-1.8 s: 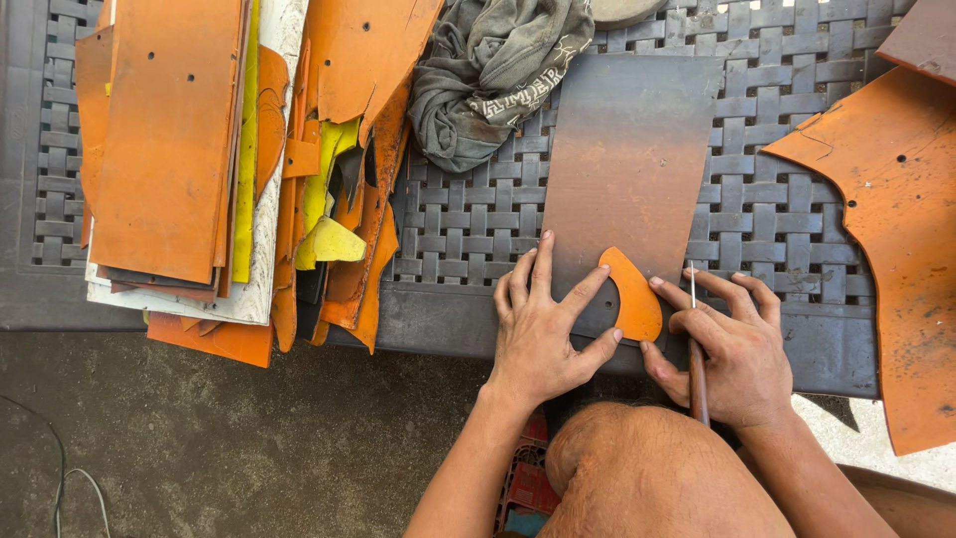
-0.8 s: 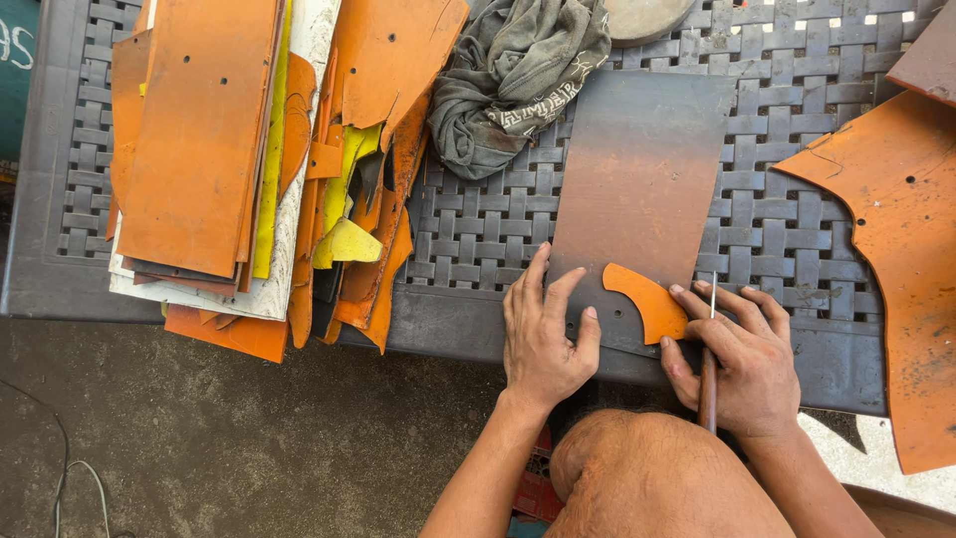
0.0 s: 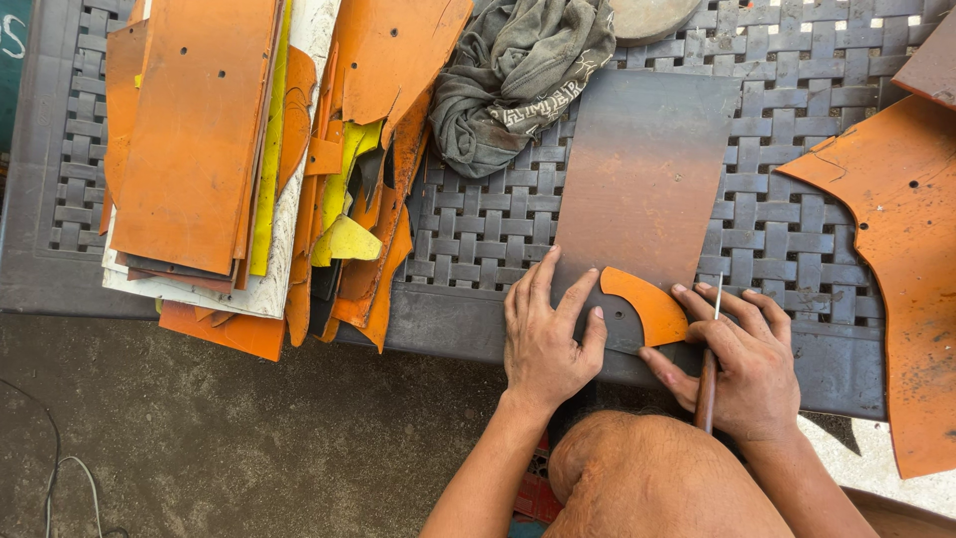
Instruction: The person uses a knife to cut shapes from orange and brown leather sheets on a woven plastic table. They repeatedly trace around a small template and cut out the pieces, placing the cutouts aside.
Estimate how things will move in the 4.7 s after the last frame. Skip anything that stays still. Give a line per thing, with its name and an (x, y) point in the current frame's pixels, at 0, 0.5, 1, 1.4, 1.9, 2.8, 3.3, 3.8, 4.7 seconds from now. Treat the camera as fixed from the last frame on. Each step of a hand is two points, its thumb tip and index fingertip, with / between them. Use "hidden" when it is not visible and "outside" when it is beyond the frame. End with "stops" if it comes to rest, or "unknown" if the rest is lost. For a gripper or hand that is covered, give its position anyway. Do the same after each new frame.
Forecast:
small curved orange template: (648, 303) (665, 283) (641, 310) (649, 309) (637, 312) (681, 293) (648, 295) (646, 306) (649, 297)
wooden-handled pointed knife: (710, 366) (761, 354) (733, 350) (725, 357) (712, 365) (713, 293) (717, 326) (711, 341) (722, 331)
left hand: (595, 317)/(593, 275) (595, 311)/(586, 272) (627, 324)/(616, 283) (630, 327)/(612, 295) (622, 330)/(628, 286) (623, 350)/(606, 290) (634, 342)/(615, 294) (641, 363)/(617, 293) (608, 345)/(620, 286)
right hand: (651, 350)/(689, 342) (711, 313)/(745, 348) (673, 330)/(720, 340) (665, 360)/(715, 347) (667, 369)/(714, 358) (660, 310)/(722, 281) (672, 318)/(713, 333) (666, 336)/(707, 340) (678, 316)/(714, 326)

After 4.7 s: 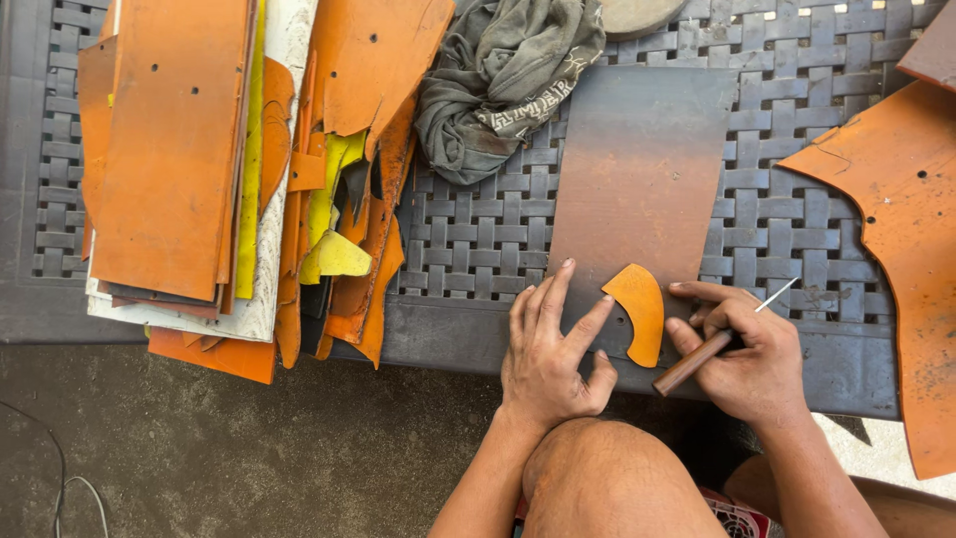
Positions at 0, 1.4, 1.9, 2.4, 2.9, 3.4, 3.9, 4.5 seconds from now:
gray-brown gradient rectangular sheet: (636, 209) (569, 330) outside (127, 150) stops
small curved orange template: (641, 309) hidden hidden (938, 369) hidden hidden hidden (908, 409)
wooden-handled pointed knife: (717, 342) hidden hidden outside (866, 447) (884, 467) (903, 486) (951, 446)
orange rectangular sheet: hidden hidden hidden hidden outside outside hidden (711, 276)
left hand: (602, 360)/(612, 299) (480, 433)/(499, 422) (31, 378)/(66, 367) (72, 423)/(89, 418) outside/(893, 161) outside outside (597, 366)/(642, 333)

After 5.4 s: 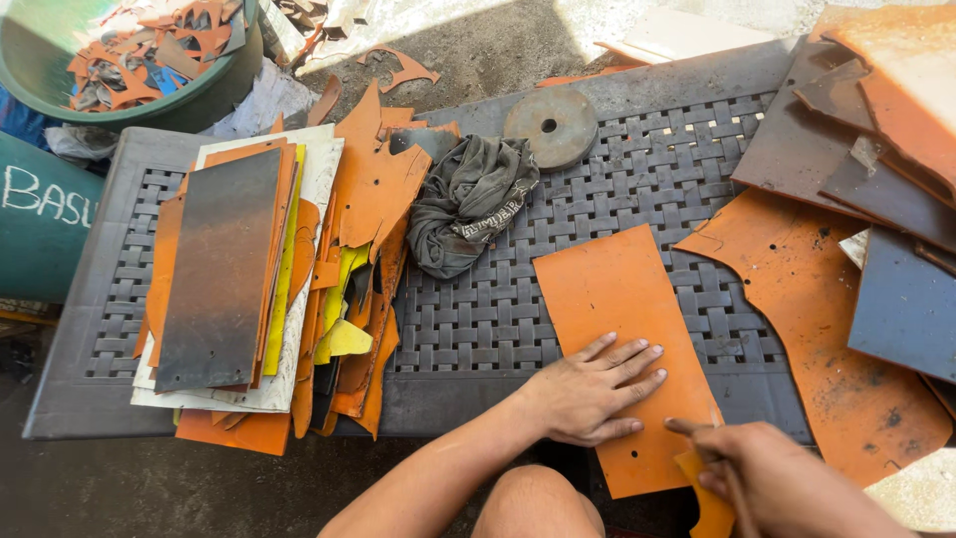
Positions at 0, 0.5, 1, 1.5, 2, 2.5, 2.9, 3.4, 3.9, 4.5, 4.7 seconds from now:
small curved orange template: (705, 493) (690, 472) (694, 464) (577, 310) (577, 307) (579, 306) stops
wooden-handled pointed knife: (736, 493) (709, 469) (725, 455) (614, 368) (611, 341) (612, 340) (613, 337) (613, 337) (611, 333) (606, 340) (613, 337)
left hand: (640, 430)/(662, 377) (647, 376)/(676, 342) (552, 294)/(534, 256) (548, 318)/(545, 286) (570, 318)/(562, 288) (565, 315)/(564, 289) (565, 314)/(564, 287) (557, 313)/(564, 288) (560, 311)/(563, 288) (574, 322)/(566, 287) (572, 321)/(574, 292)
right hand: (703, 471)/(696, 470) (713, 475)/(665, 429) (711, 445)/(691, 405) (590, 353)/(618, 349) (581, 342)/(611, 327) (582, 338)/(604, 318) (583, 339)/(603, 319) (584, 339)/(607, 323) (583, 337)/(593, 306) (582, 336)/(584, 310) (591, 338)/(592, 311)

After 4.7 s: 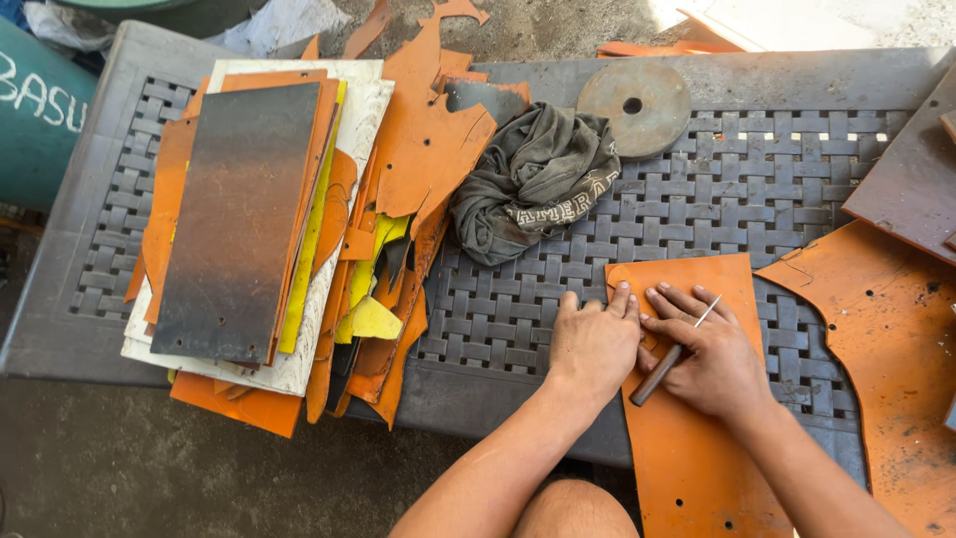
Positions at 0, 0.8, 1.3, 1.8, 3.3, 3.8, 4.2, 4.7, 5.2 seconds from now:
small curved orange template: (636, 308) (645, 315) (645, 314) (624, 289) (616, 310) (625, 313) (620, 321) (617, 317) (619, 309)
wooden-handled pointed knife: (671, 356) (696, 259) (696, 302) (772, 400) (701, 247) (604, 259) (604, 267) (592, 251) (591, 218)
left hand: (625, 331)/(628, 298) (616, 342)/(621, 306) (625, 332)/(622, 312) (623, 329)/(619, 326) (666, 337)/(662, 333) (671, 340)/(659, 332) (671, 341)/(657, 329) stops
right hand: (645, 353)/(648, 323) (653, 245)/(641, 269) (660, 281)/(666, 300) (725, 354)/(693, 359) (635, 234)/(630, 265) (569, 286)/(601, 305) (571, 294)/(600, 308) (550, 271)/(586, 271) (555, 232)/(590, 258)

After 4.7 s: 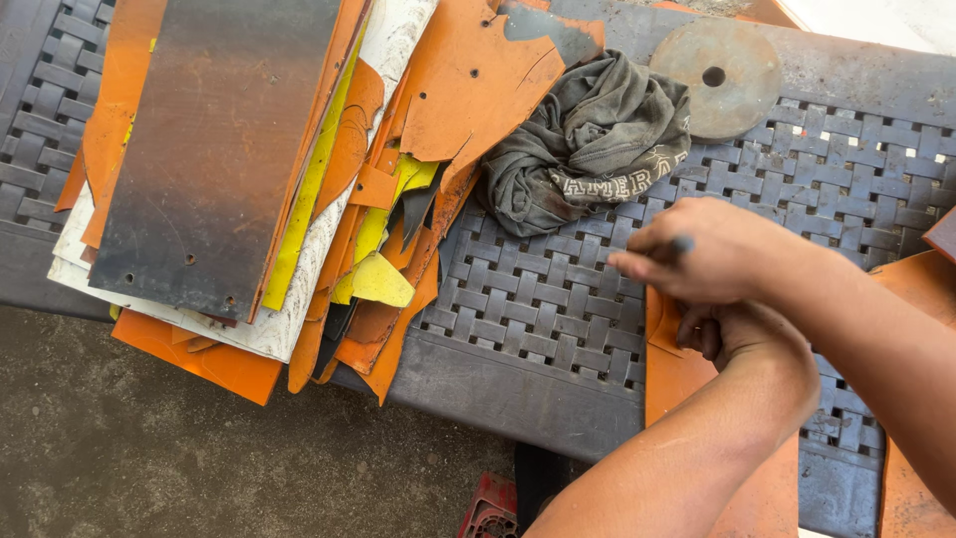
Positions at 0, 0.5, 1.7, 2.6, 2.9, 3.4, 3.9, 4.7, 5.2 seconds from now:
small curved orange template: (668, 324) (673, 315) (677, 378) (715, 365) (748, 337) (745, 326) stops
wooden-handled pointed knife: (674, 251) (675, 208) (825, 397) (824, 418) (793, 408) (781, 396) (784, 397) stops
left hand: (725, 361)/(704, 335) (723, 362)/(706, 344) (692, 444)/(667, 371) (697, 398)/(702, 335) (729, 368)/(734, 310) (733, 366)/(725, 307) (733, 366)/(724, 307) (697, 346)/(723, 300) (696, 347)/(722, 302)
right hand: (618, 266)/(656, 271) (626, 217)/(658, 254) (795, 354)/(801, 342) (777, 383)/(784, 344) (736, 396)/(764, 335) (734, 386)/(753, 333) unknown

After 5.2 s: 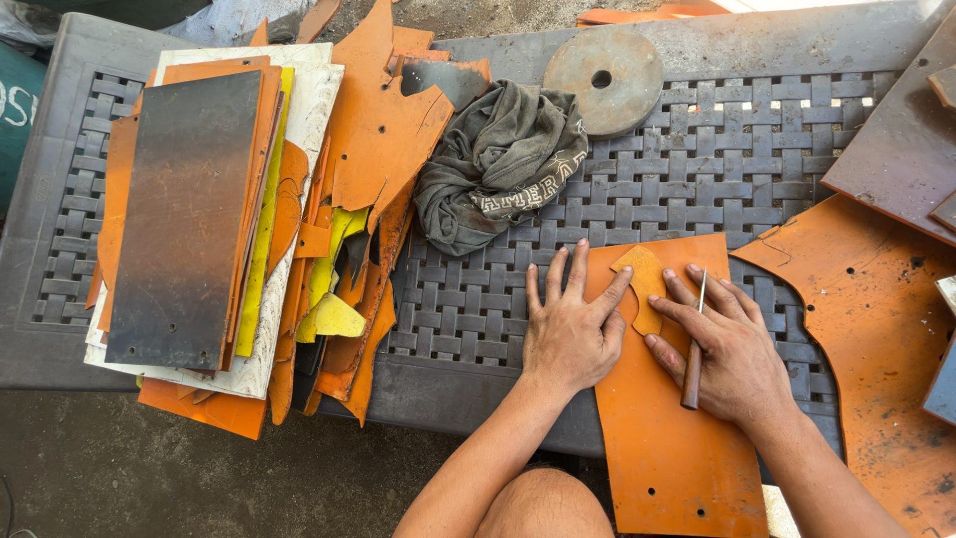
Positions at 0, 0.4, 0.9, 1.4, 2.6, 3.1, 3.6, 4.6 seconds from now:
small curved orange template: (644, 287) (644, 286) (645, 288) (646, 274) (646, 272) (644, 271) (647, 266) (639, 254)
wooden-handled pointed knife: (696, 347) (696, 346) (694, 350) (694, 347) (708, 206) (721, 305) (731, 407) (706, 404)
left hand: (613, 317)/(628, 273) (614, 316)/(629, 271) (644, 326)/(631, 274) (649, 327)/(638, 285) (633, 318)/(628, 308) (639, 315)/(636, 314) (641, 306)/(634, 311) (655, 308)/(658, 305)
right hand: (649, 344)/(655, 300) (649, 344)/(656, 298) (652, 343)/(655, 301) (653, 344)/(655, 300) (665, 194)/(664, 228) (686, 269)/(699, 300) (696, 362)/(685, 359) (688, 363)/(682, 358)

